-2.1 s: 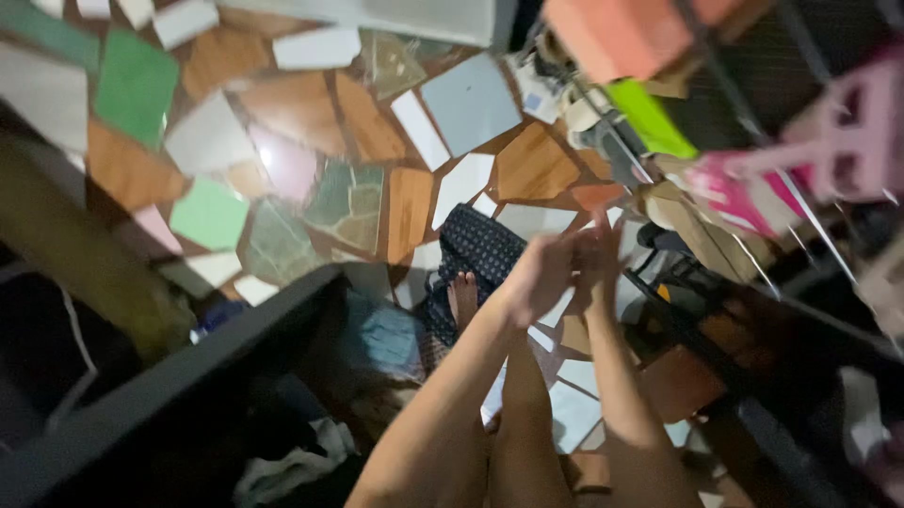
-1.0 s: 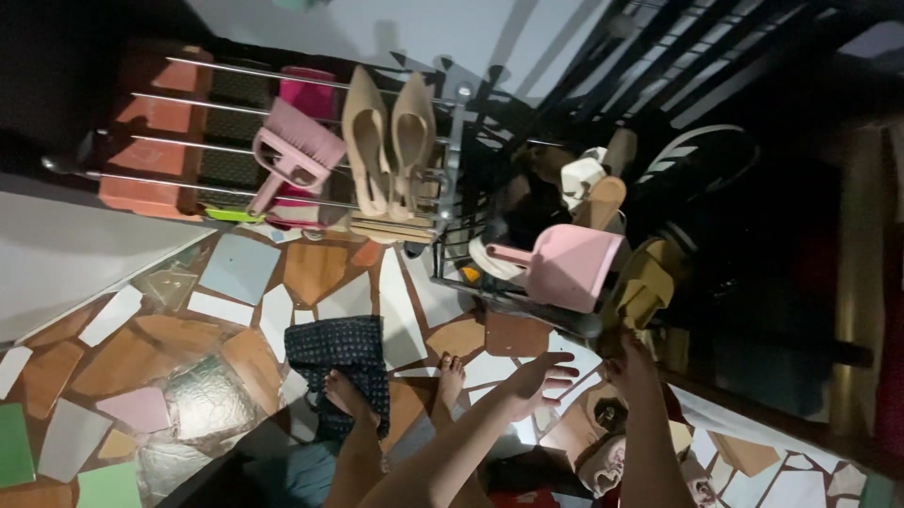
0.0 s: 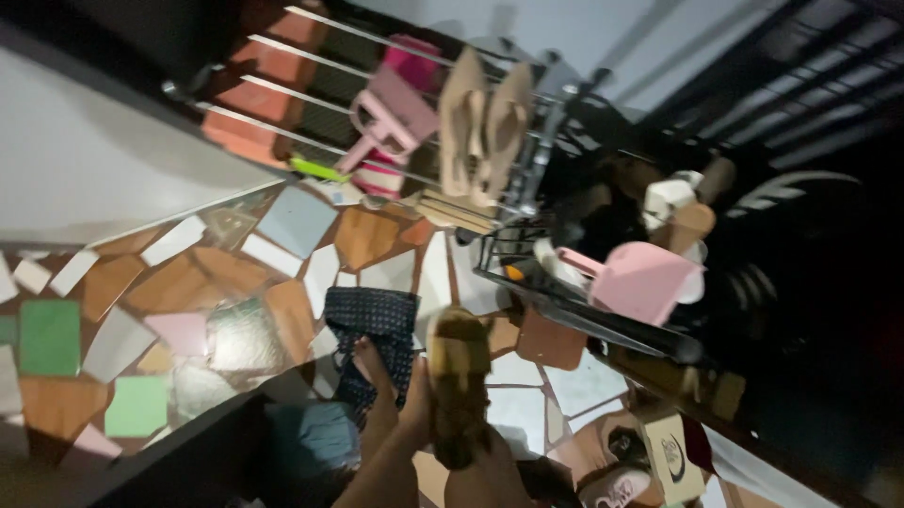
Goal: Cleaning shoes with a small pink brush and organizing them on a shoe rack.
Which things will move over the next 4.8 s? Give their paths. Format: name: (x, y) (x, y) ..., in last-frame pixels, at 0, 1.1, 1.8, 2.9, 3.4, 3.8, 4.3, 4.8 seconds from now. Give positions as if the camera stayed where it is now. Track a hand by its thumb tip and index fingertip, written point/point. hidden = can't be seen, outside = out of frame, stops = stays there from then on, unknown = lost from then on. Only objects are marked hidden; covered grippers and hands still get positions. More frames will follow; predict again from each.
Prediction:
mustard yellow sandal: (460, 384) (231, 278) (225, 317) (234, 281) (237, 272) (257, 260) (274, 284) (295, 294)
small pink brush: (387, 121) (358, 117) (343, 234) (368, 250) (382, 300) (391, 288) (406, 306) (358, 215)
left hand: (415, 359)/(463, 366) (268, 307)/(326, 283) (273, 327)/(333, 306) (275, 291)/(338, 276) (270, 296)/(324, 274) (294, 290)/(340, 278) (300, 302)/(352, 290) (331, 308)/(387, 294)
right hand: (477, 442)/(479, 431) (352, 119)/(365, 122) (348, 242)/(353, 240) (374, 255)/(376, 248) (391, 293)/(395, 286) (405, 271)/(410, 274) (418, 310)/(420, 310) (369, 218)/(364, 212)

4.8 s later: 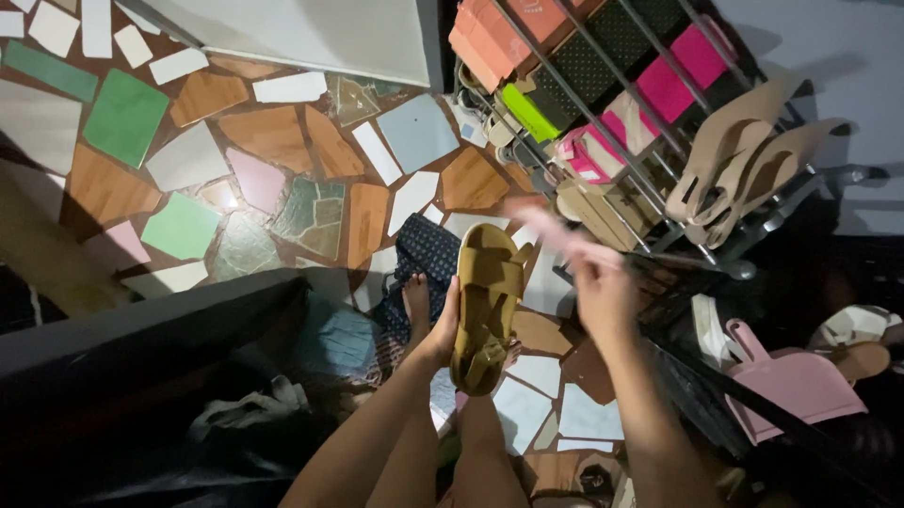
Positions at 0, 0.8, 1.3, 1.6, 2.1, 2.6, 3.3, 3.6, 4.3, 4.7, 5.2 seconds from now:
mustard yellow sandal: (486, 308) (485, 264) (454, 249) (460, 280) (482, 284) (497, 285) (483, 317) (481, 323) (458, 292) (458, 279) (463, 287)
small pink brush: (558, 233) (512, 291) (569, 240) (509, 249) (540, 230) (568, 267) (564, 271) (574, 265) (541, 304) (534, 323) (539, 339)
left hand: (451, 279)/(503, 293) (449, 246)/(467, 264) (414, 234)/(463, 236) (426, 253)/(473, 261) (495, 300)/(484, 288) (492, 340)/(486, 323) (477, 362)/(472, 344) (473, 382)/(471, 359) (448, 317)/(472, 329) (430, 307)/(464, 310) (434, 291)/(474, 311)
right hand: (575, 251)/(571, 239) (537, 311)/(536, 297) (572, 263)/(569, 253) (527, 255)/(524, 245) (513, 246)/(527, 225) (555, 247)/(557, 239) (561, 283)/(570, 277) (574, 267)/(580, 247) (544, 312)/(549, 319) (531, 337)/(541, 345) (562, 337)/(558, 339)

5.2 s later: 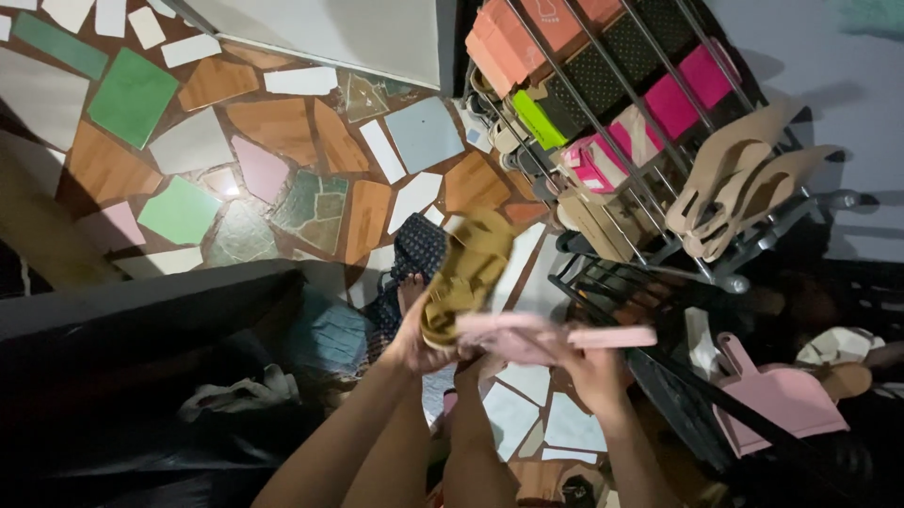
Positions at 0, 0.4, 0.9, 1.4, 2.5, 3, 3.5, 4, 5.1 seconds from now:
mustard yellow sandal: (466, 279) (469, 306) (466, 309) (479, 347) (466, 255) (449, 221) (491, 154) (488, 116) (465, 112)
small pink brush: (537, 339) (550, 320) (514, 344) (565, 285) (742, 251) stops
left hand: (437, 281)/(476, 303) (445, 320)/(481, 325) (431, 330)/(478, 341) (441, 350)/(469, 367) (440, 274)/(477, 280) (430, 246)/(458, 254) (435, 209)/(458, 232) (435, 134)/(449, 145) (438, 110)/(458, 113)
right hand: (562, 333)/(558, 336) (569, 324)/(570, 330) (535, 348)/(538, 362) (589, 276)/(586, 281) (601, 268)/(600, 273) (464, 292)/(455, 298) (483, 200)/(478, 200) (495, 130)/(486, 130) (481, 122)/(473, 127)

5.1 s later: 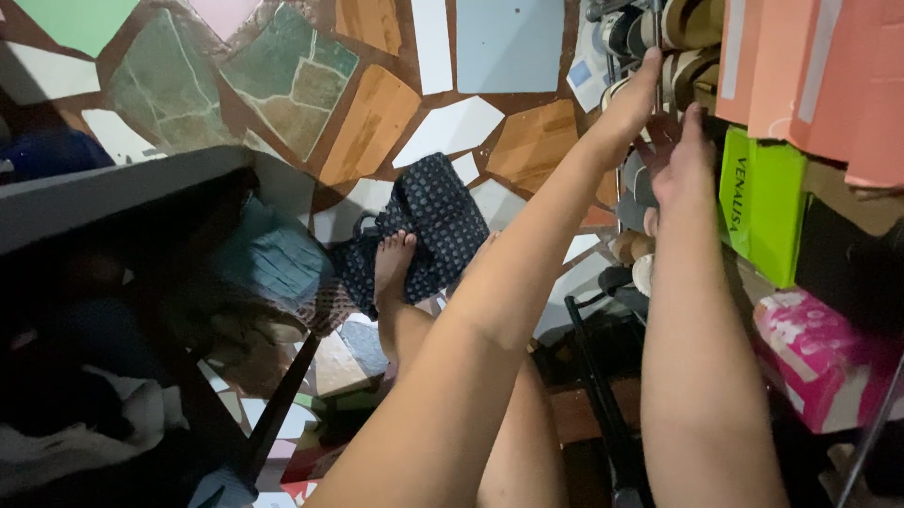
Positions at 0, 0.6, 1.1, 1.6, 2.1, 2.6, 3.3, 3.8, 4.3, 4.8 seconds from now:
mustard yellow sandal: (692, 80) (749, 125) (749, 125) hidden hidden hidden hidden hidden hidden hidden
left hand: (650, 54)/(666, 67) (602, 173)/(662, 164) (612, 298)/(642, 265) outside/(655, 493) outside outside outside outside outside outside
right hand: (698, 105)/(672, 100) (706, 180)/(711, 158) (705, 315)/(712, 272) outside outside outside outside outside outside outside

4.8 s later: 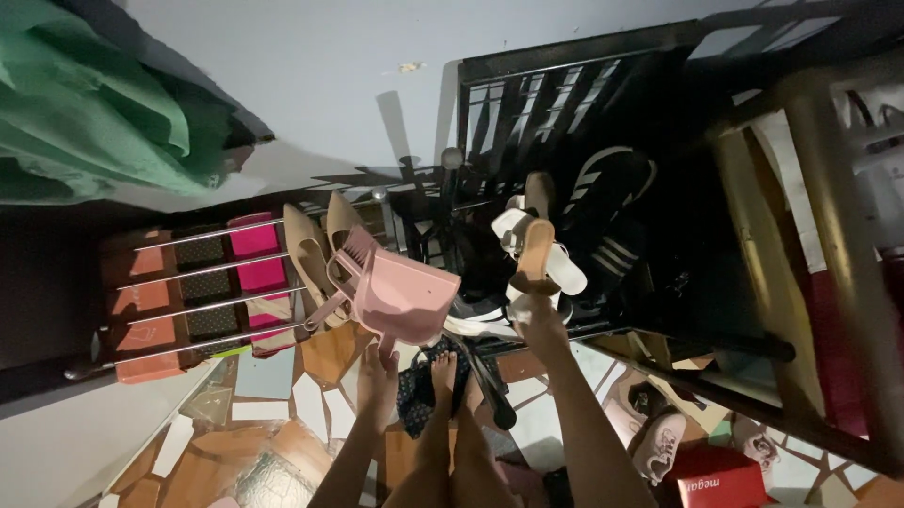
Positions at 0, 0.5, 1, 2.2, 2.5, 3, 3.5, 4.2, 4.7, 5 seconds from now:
pink dustpan: (404, 299) (417, 299) (426, 302) (261, 268) (270, 271) (366, 302) (385, 300) (388, 305) (406, 304) (402, 299)
tan sandal with white bow: (534, 271) (581, 303) (593, 266) (272, 220) (279, 221) (547, 275) (608, 303) (600, 278) stops
black sneaker with white stripes: (483, 310) (483, 310) (483, 310) (483, 310) (483, 310) (483, 310) (483, 310) (468, 281) (466, 264) (466, 264)
black sneaker with white stripes: (610, 190) (610, 190) (610, 190) (610, 190) (610, 190) (610, 190) (610, 190) (610, 190) (610, 190) (573, 186)
left hand: (394, 351)/(387, 354) (403, 353)/(389, 338) (409, 352)/(402, 350) (297, 315)/(292, 319) (302, 318)/(292, 313) (365, 361)/(359, 360) (378, 357)/(368, 356) (384, 365)/(374, 363) (392, 361)/(382, 354) (392, 358)/(382, 352)
right hand: (519, 322)/(530, 289) (568, 357)/(585, 335) (569, 317)/(584, 298) (370, 242)/(352, 222) (377, 249)/(362, 230) (564, 329)/(570, 313) (578, 337)/(600, 311) (477, 308)/(480, 293) (573, 241)/(561, 236) (587, 238)/(577, 224)

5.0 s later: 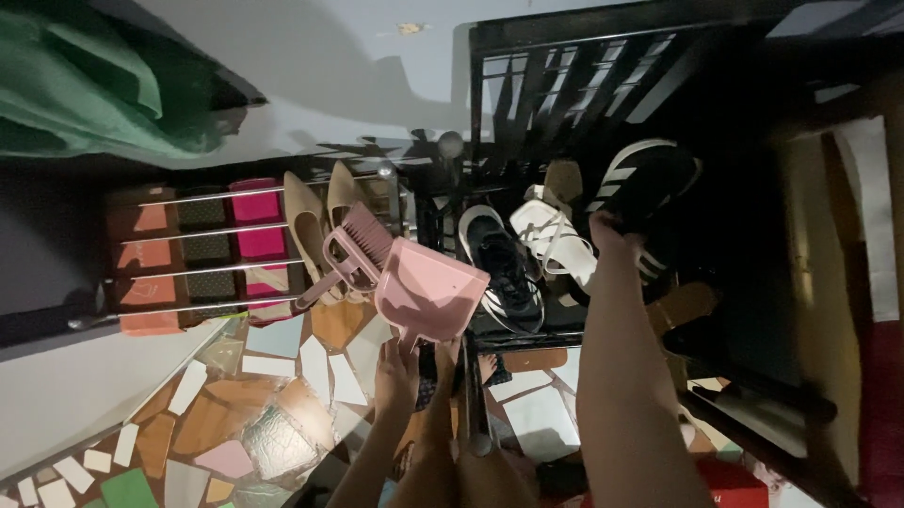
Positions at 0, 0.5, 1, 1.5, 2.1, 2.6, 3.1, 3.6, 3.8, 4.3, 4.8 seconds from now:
pink dustpan: (428, 292) (428, 295) (431, 299) (431, 301) (488, 290) (510, 283) (460, 316) stops
black sneaker with white stripes: (501, 270) (501, 270) (501, 270) (514, 262) (628, 262) (612, 312) (339, 352) (320, 484) (318, 498) outside (320, 493)
black sneaker with white stripes: (643, 186) (598, 183) (567, 228) (585, 244) (745, 284) (721, 323) (381, 270) (277, 417) (283, 432) (246, 454) (281, 439)
left hand: (413, 350)/(403, 342) (412, 354)/(400, 342) (414, 358)/(407, 351) (410, 361)/(400, 350) (456, 338)/(449, 330) (469, 310)/(470, 317) (303, 352)/(229, 316) (331, 427)/(320, 398) (335, 420)/(331, 411) (339, 446)/(325, 441) (351, 433)/(342, 417)
right hand: (641, 235)/(632, 218) (642, 210)/(630, 211) (553, 238)/(566, 264) (551, 262)/(550, 258) (667, 296)/(690, 277) (651, 335)/(667, 306) (450, 304)/(431, 280) (369, 405)/(373, 401) (359, 424)/(365, 422) (332, 440)/(339, 439) (348, 445)/(357, 446)

